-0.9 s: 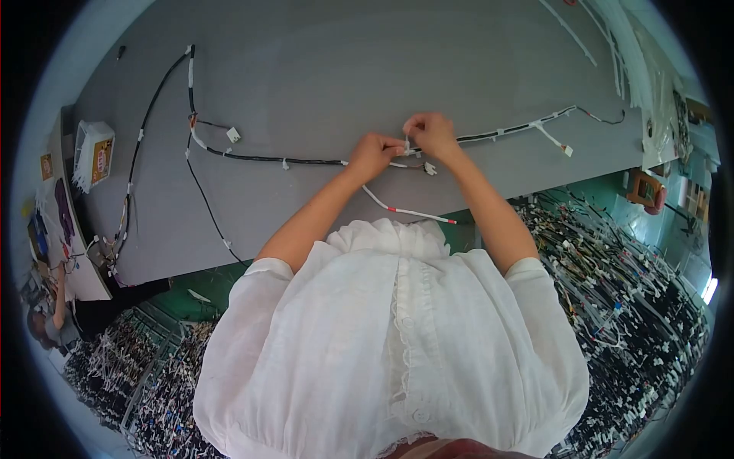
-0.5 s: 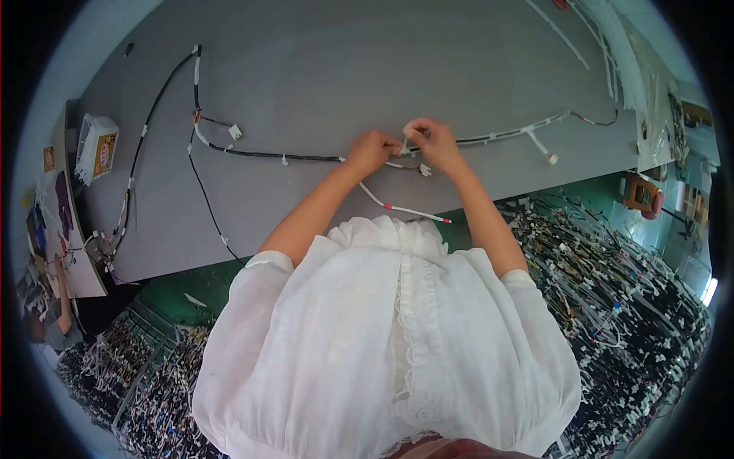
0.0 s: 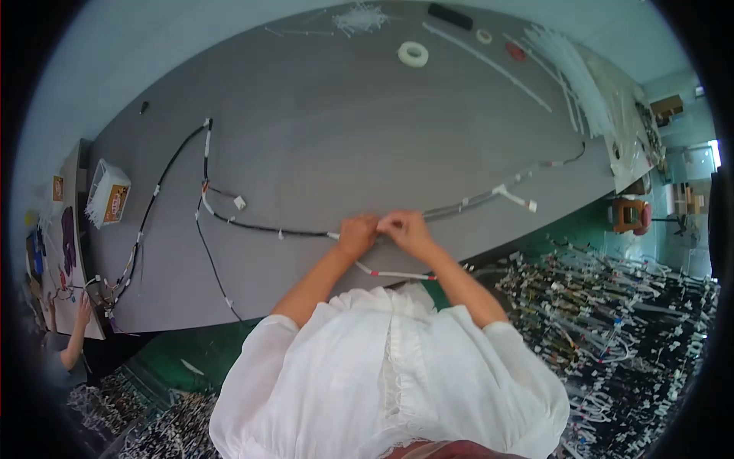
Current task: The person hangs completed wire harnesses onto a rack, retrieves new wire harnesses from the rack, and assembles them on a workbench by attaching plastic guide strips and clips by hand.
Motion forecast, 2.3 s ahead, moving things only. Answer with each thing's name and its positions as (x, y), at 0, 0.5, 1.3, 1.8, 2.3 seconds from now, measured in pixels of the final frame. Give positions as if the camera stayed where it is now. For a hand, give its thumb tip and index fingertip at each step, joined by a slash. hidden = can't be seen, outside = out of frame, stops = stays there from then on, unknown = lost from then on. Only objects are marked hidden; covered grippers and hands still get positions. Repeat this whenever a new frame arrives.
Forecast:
black branched wire harness: (334, 235) (337, 222) (375, 222) (386, 230) (386, 229)
long translucent plastic guide strip: (461, 208) (465, 202) (473, 201) (495, 200) (490, 201)
small white cable tie: (378, 232) (387, 216) (408, 215) (423, 215) (423, 215)
small white cable tie: hidden hidden (512, 145) (498, 198) (498, 197)
left hand: (377, 229)/(376, 225) (387, 227)/(387, 214) (421, 188)/(422, 177) (491, 199)/(487, 199) (492, 198)/(492, 203)
right hand: (384, 227)/(384, 226) (364, 47)/(364, 48) (513, 145)/(514, 143) (507, 207)/(508, 204) (507, 203)/(506, 201)

